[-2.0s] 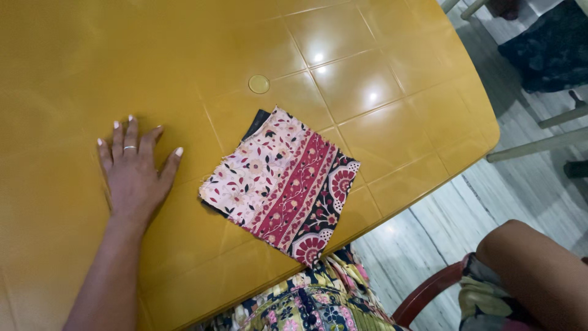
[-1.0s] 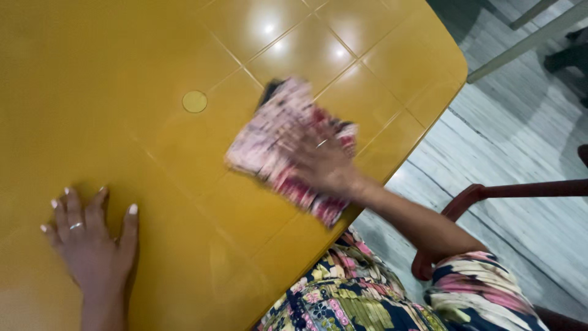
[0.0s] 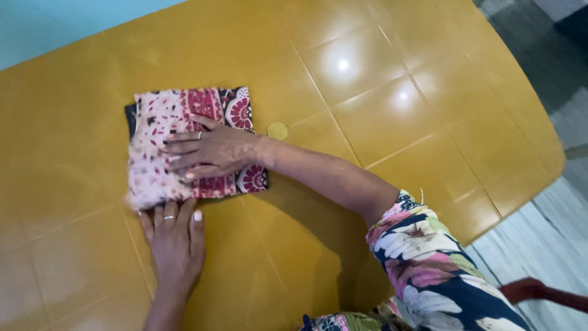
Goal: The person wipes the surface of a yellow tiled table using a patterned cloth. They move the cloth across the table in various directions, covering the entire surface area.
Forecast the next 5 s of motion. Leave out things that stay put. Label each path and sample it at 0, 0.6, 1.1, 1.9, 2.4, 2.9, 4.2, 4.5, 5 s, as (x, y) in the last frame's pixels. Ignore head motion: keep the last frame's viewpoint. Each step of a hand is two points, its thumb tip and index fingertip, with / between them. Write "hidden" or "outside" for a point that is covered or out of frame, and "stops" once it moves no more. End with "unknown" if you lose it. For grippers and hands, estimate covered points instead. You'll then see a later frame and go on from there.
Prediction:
pink floral patterned cloth: (195, 145) (399, 11) (460, 40) (289, 214) (483, 84) (524, 111) (507, 142) (349, 176) (228, 263)
left hand: (197, 213)/(193, 192) (188, 205)/(185, 186) (195, 209)/(184, 190) (189, 220)/(188, 202) (195, 205)/(188, 189) (216, 207)/(194, 184) (217, 206)/(193, 185) (221, 219)/(195, 194) (269, 276)/(244, 233)
right hand: (192, 171)/(170, 155) (379, 6)/outside (445, 25)/(464, 12) (290, 241)/(267, 213) (459, 83)/(472, 67) (516, 98)/(534, 86) (476, 141)/(497, 122) (338, 196)/(336, 165) (280, 199)/(277, 180)

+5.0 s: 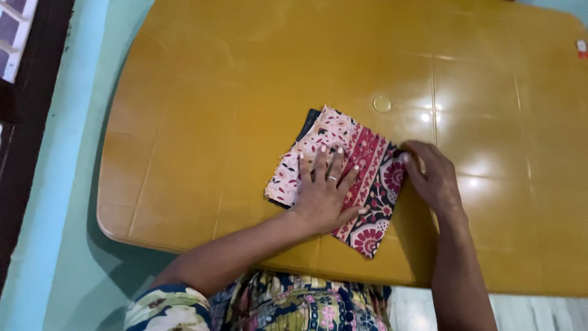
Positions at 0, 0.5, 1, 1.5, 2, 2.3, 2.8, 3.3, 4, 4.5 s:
pink floral patterned cloth: (338, 178) (320, 62) outside (157, 48) (134, 196) (140, 204) (154, 98) (187, 11) outside (179, 13)
left hand: (361, 207)/(353, 167) (347, 79)/(333, 45) (273, 5)/outside (172, 45)/(136, 27) (146, 199)/(95, 189) (161, 209)/(110, 193) (180, 96)/(140, 74) (217, 6)/outside outside (201, 8)/outside
right hand: (404, 154)/(407, 140) (387, 162)/(392, 143) (389, 161)/(391, 141) (394, 164)/(396, 142) (397, 165)/(400, 144) (404, 171)/(398, 159) (390, 174)/(400, 148) (366, 165)/(380, 136) (367, 153)/(377, 125) (366, 162)/(375, 132)

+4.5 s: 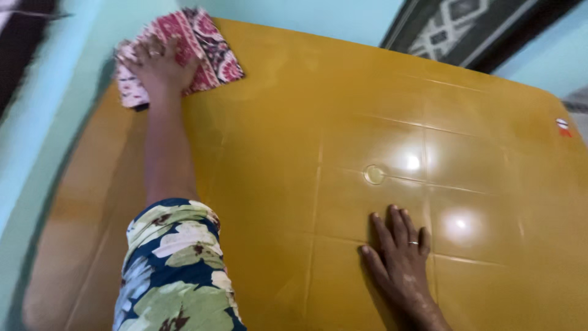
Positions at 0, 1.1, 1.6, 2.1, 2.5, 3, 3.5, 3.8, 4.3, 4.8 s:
pink floral patterned cloth: (176, 57) (174, 325) (212, 250) (337, 180) (386, 260) (378, 245) (365, 312) (488, 318) (563, 269) (358, 215)
left hand: (200, 56)/(174, 36) outside/(166, 317) (240, 274)/(227, 228) (361, 211)/(353, 167) (256, 146)/(291, 135) (222, 127)/(259, 121) (232, 126)/(260, 125) (253, 136)/(271, 135) (286, 142)/(294, 149) (299, 158)/(302, 157)
right hand: (366, 249)/(378, 215) (385, 254)/(396, 227) (384, 274)/(391, 241) (450, 228)/(470, 205) (560, 240)/(560, 233) (335, 242)/(356, 206) outside/(327, 304) outside/(474, 310) (544, 241)/(577, 245) (326, 226)/(324, 193)

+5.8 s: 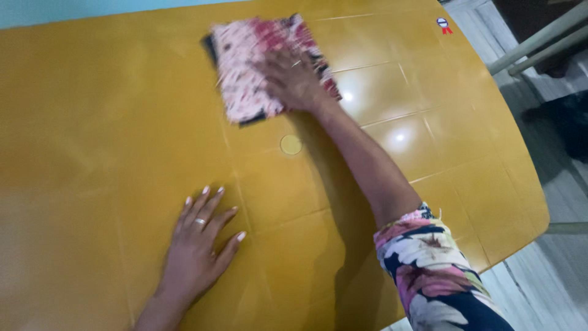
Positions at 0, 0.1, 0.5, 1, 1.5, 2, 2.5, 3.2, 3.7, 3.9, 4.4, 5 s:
pink floral patterned cloth: (270, 69) (311, 39) (458, 71) (522, 157) (262, 234) (533, 179) (528, 200) (291, 317) outside outside outside outside
left hand: (239, 236)/(231, 209) (238, 234)/(230, 208) (232, 233)/(225, 209) (248, 237)/(235, 211) (235, 242)/(204, 202) (236, 228)/(219, 199) (238, 229)/(215, 198) (268, 295)/(262, 254) outside outside outside outside
right hand: (260, 89)/(252, 63) (296, 56)/(295, 31) (443, 70)/(455, 58) (500, 140)/(522, 134) (260, 266)/(248, 226) (508, 197)/(528, 181) (522, 208)/(546, 203) outside outside outside/(291, 317) (263, 330)/(248, 296) outside/(225, 312)

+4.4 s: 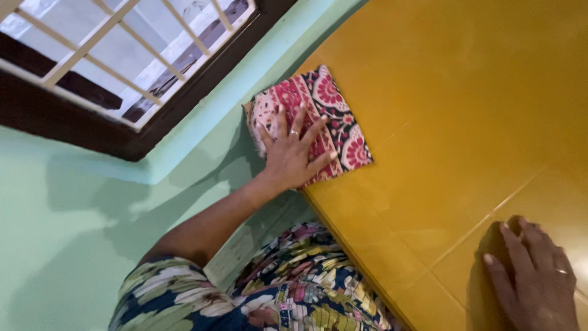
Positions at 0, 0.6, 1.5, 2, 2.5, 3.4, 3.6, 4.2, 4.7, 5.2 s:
pink floral patterned cloth: (305, 125) (407, 18) outside outside outside (323, 99) (322, 104) (479, 180) (518, 230) (527, 233)
left hand: (332, 155)/(324, 120) (436, 33)/(429, 0) outside unknown
right hand: (492, 255)/(511, 229) (478, 241)/(504, 216) (483, 227)/(508, 201) (494, 231)/(510, 206) (493, 227)/(508, 204) (509, 243)/(524, 218) (510, 243)/(527, 219) outside outside outside

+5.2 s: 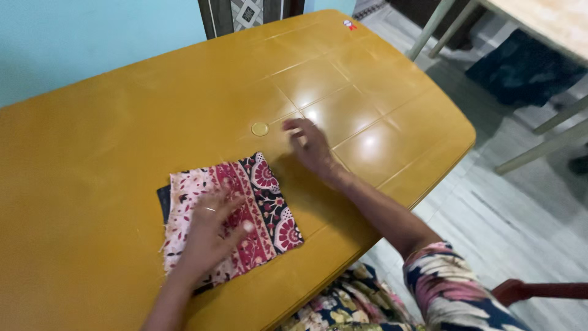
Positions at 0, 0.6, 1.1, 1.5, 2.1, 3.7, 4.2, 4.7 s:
pink floral patterned cloth: (230, 219) (242, 192) (396, 129) (308, 158) (320, 188) (145, 122) hidden hidden
left hand: (250, 226)/(243, 195) (185, 195)/(167, 182) (198, 199)/(173, 180) (198, 196)/(172, 178) (199, 192)/(175, 173) (291, 205)/(285, 172) (282, 197)/(281, 171) (279, 193)/(278, 169)
right hand: (288, 136)/(283, 124) (231, 208)/(219, 184) (387, 127)/(395, 114) (296, 173)/(295, 145) (327, 206)/(316, 185) (163, 147)/(146, 132) unknown

